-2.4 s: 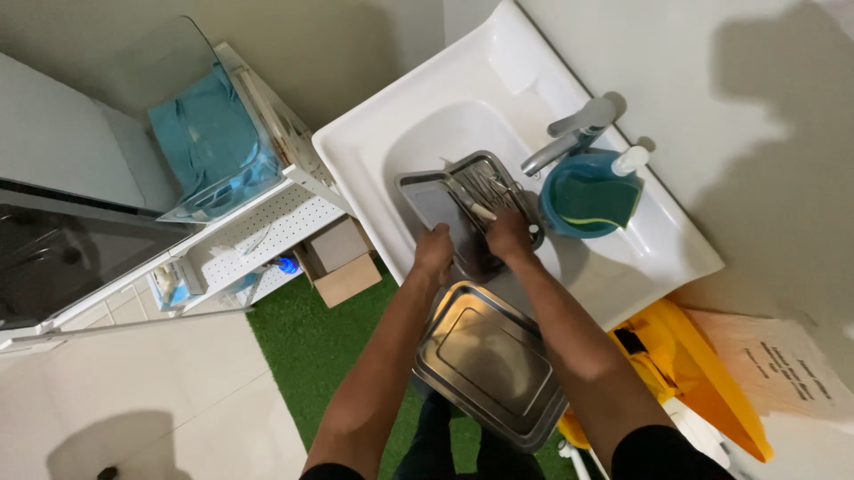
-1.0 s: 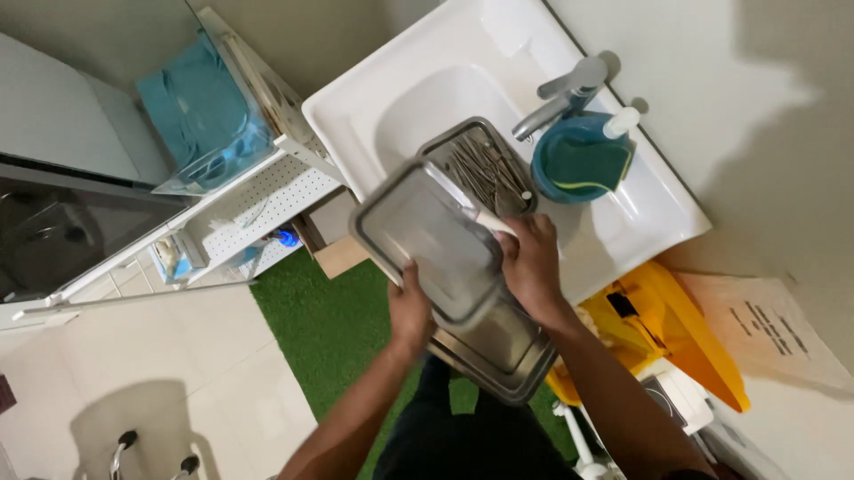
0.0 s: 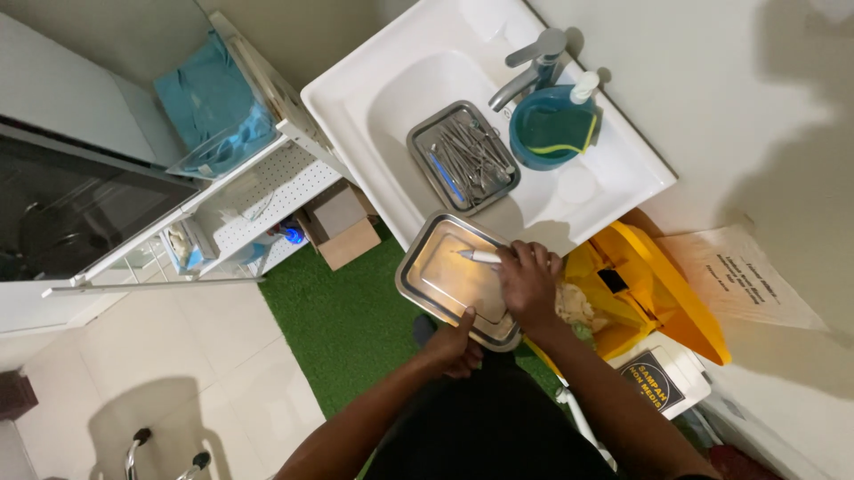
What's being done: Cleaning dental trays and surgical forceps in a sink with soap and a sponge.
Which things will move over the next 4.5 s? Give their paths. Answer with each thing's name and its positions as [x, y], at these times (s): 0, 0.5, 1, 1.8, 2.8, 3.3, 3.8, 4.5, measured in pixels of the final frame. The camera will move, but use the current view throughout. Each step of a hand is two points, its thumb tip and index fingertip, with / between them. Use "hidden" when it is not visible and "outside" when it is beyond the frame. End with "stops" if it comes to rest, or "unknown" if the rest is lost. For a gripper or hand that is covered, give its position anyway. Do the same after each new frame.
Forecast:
steel tray of dental instruments: [463, 157] [463, 157] [459, 165] [456, 161] [439, 208] [455, 281] [460, 285] [449, 289]
white dental scaler handpiece: [484, 256] [495, 237] [478, 263] [478, 263] hidden hidden hidden [511, 250]
left hand: [470, 310]/[475, 354] [436, 168]/[431, 186] [429, 145]/[423, 121] [411, 124]/[416, 118] [370, 188]/[372, 174] [395, 263]/[394, 248] [400, 264]/[400, 247] [387, 272]/[394, 247]
right hand: [496, 267]/[499, 250] [498, 240]/[510, 226] [488, 188]/[510, 191] [495, 190]/[492, 193] [512, 234]/[513, 228] [512, 300]/[520, 299] [548, 266]/[546, 256] [531, 270]/[515, 257]

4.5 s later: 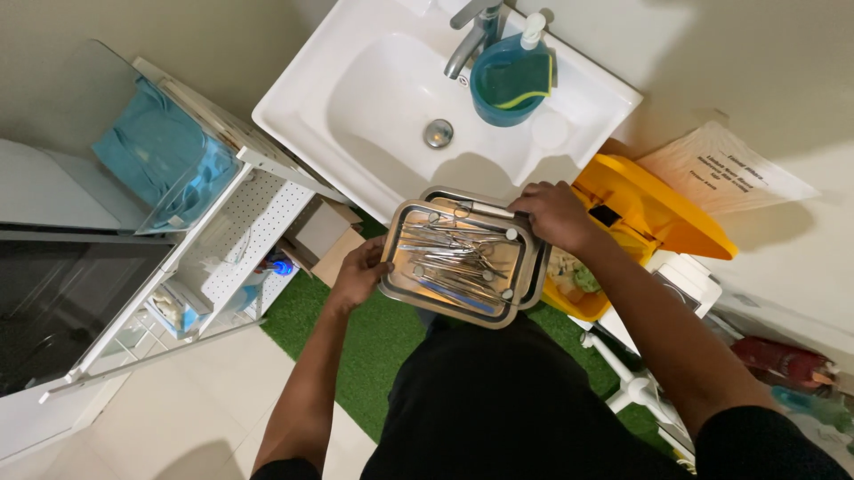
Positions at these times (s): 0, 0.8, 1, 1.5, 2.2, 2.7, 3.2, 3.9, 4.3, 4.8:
steel tray of dental instruments: [456, 263] [459, 263] [467, 255] [491, 244] [490, 241] [480, 245] [425, 176] [416, 162] [425, 152] [425, 152]
white dental scaler handpiece: [504, 208] [506, 194] [540, 199] [546, 204] [516, 226] [512, 238] [455, 191] [446, 173] [458, 175] [586, 232]
left hand: [391, 265]/[390, 239] [393, 262]/[390, 237] [403, 252]/[401, 228] [423, 244]/[426, 221] [436, 218]/[423, 207] [416, 228]/[420, 215] [370, 147]/[376, 134] [374, 137]/[375, 129] [451, 162]/[444, 182] [593, 227]/[596, 235]
right hand: [531, 219]/[512, 211] [524, 214]/[525, 211] [552, 216]/[555, 213] [561, 216]/[563, 215] [539, 241]/[538, 225] [531, 251]/[534, 244] [469, 198]/[472, 194] [454, 188]/[457, 182] [468, 192]/[471, 184] [632, 255]/[643, 246]

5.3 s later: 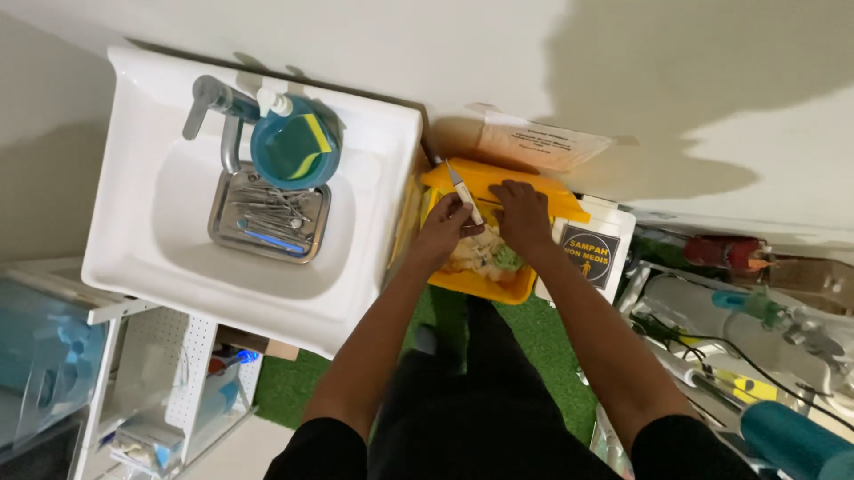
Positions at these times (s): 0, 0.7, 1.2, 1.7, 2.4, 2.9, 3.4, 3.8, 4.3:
white dental scaler handpiece: [464, 195] [439, 209] [296, 209] [263, 199] [254, 219] stops
yellow bin lid: [504, 188] [469, 227] stops
left hand: [467, 205]/[471, 200] [449, 224]/[452, 211] [325, 231]/[305, 208] [298, 243]/[283, 233] [196, 249]/[224, 217] [197, 281]/[210, 252] [247, 281]/[264, 263] [271, 254]/[282, 242] [269, 284]/[275, 273]
right hand: [494, 216]/[492, 189] [454, 221]/[453, 211] [299, 225]/[300, 211] [270, 206]/[266, 194] [239, 266]/[227, 240] [249, 274]/[250, 264] [276, 173]/[279, 167] [292, 198]/[294, 193] [270, 220]/[272, 215]

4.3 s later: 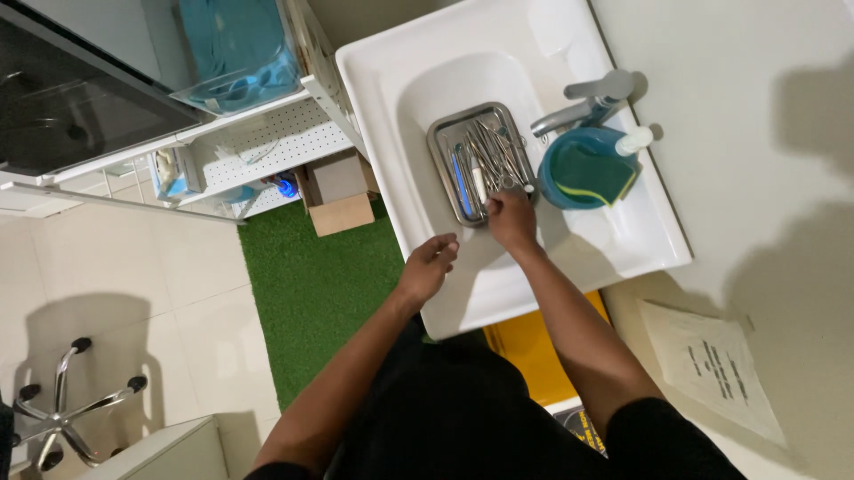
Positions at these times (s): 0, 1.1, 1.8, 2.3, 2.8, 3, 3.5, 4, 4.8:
white dental scaler handpiece: [479, 184] [494, 169] [478, 150] [470, 152] [451, 161] [455, 165] [518, 175] [551, 167] [570, 164]
yellow and green sponge: [594, 175] [594, 175] [594, 175] [594, 175] [594, 175] [587, 174] [610, 175] [578, 183] [595, 173]
teal soap dispenser bowl with white pump: [586, 168] [586, 168] [586, 168] [586, 168] [586, 168] [586, 168] [586, 168] [586, 168] [604, 170]
left hand: [455, 246]/[455, 238] [495, 157]/[503, 160] [485, 152]/[491, 157] [478, 155]/[483, 159] [463, 162]/[463, 164] [467, 168]/[468, 170] [540, 179]/[543, 187] [584, 169]/[574, 182] [607, 170]/[587, 168]
right hand: [488, 200]/[491, 197] [554, 134]/[564, 123] [599, 84]/[602, 71] [591, 99]/[592, 83] [612, 141]/[612, 130] [595, 194]/[599, 161] [607, 191]/[633, 162] [651, 157]/[645, 161] [658, 133]/[657, 132]

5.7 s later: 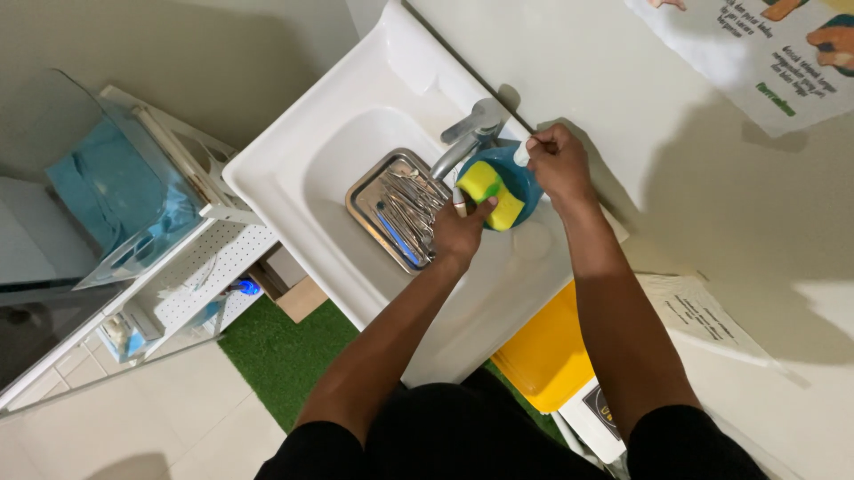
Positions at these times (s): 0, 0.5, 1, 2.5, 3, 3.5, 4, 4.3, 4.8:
white dental scaler handpiece: [459, 203] [465, 193] [466, 192] [367, 234] [326, 252] [326, 247] [352, 232] [340, 235] [345, 238]
yellow and green sponge: [491, 196] [496, 186] [495, 191] [482, 215] [405, 236] [405, 214] stops
teal soap dispenser bowl with white pump: [500, 187] [503, 177] [500, 180] [488, 207] [411, 228] [403, 205] [396, 207] stops
left hand: [495, 199]/[480, 202] [498, 189]/[484, 191] [498, 191]/[472, 197] [392, 222]/[391, 219] [348, 237]/[350, 235] [349, 235]/[348, 236] [372, 227]/[363, 225] [361, 230]/[358, 228] [362, 231]/[362, 228]
right hand: [529, 140]/[532, 142] [529, 135]/[533, 136] [531, 139]/[535, 139] [510, 221]/[516, 210] [432, 233]/[436, 218] [424, 198]/[433, 191] [403, 226]/[419, 209] [420, 199]/[440, 193] [447, 148]/[442, 127]

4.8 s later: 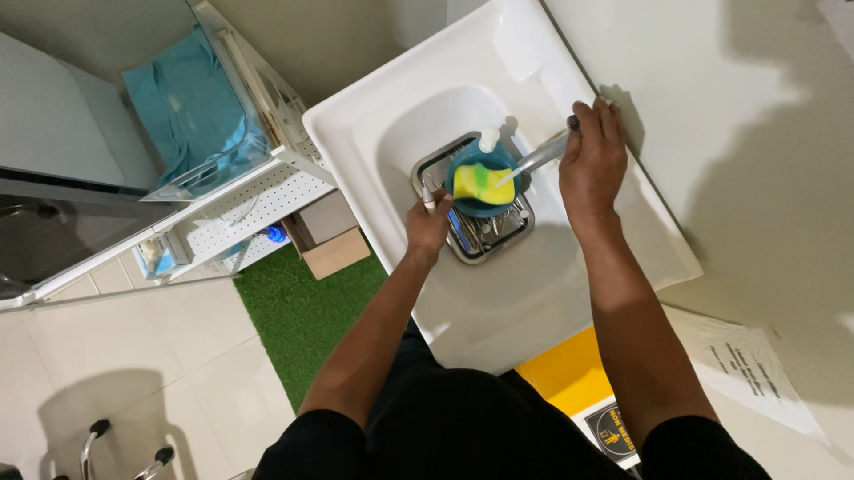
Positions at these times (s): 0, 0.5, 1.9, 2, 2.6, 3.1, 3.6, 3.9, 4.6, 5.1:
white dental scaler handpiece: [428, 200] [431, 202] [433, 208] [433, 208] [418, 205] [403, 210] [417, 209] [426, 209] [439, 203] [451, 217]
yellow and green sponge: [484, 184] [484, 184] [484, 184] [484, 184] [484, 184] [466, 187] [469, 184] [476, 188] [477, 190] [465, 195]
left hand: [449, 197]/[445, 194] [453, 204]/[449, 198] [456, 212]/[450, 197] [456, 211]/[450, 197] [440, 208]/[437, 195] [427, 211]/[424, 200] [434, 217]/[433, 202] [439, 214]/[430, 211] [458, 221]/[457, 205] [466, 241]/[464, 212]
right hand: [575, 128]/[579, 106] [572, 126]/[578, 107] [522, 180]/[516, 168] [543, 168]/[542, 146] [523, 171]/[519, 157] [477, 195]/[461, 176] [471, 198]/[475, 178] [478, 208]/[489, 173] [480, 200]/[491, 181] [473, 204]/[470, 173]

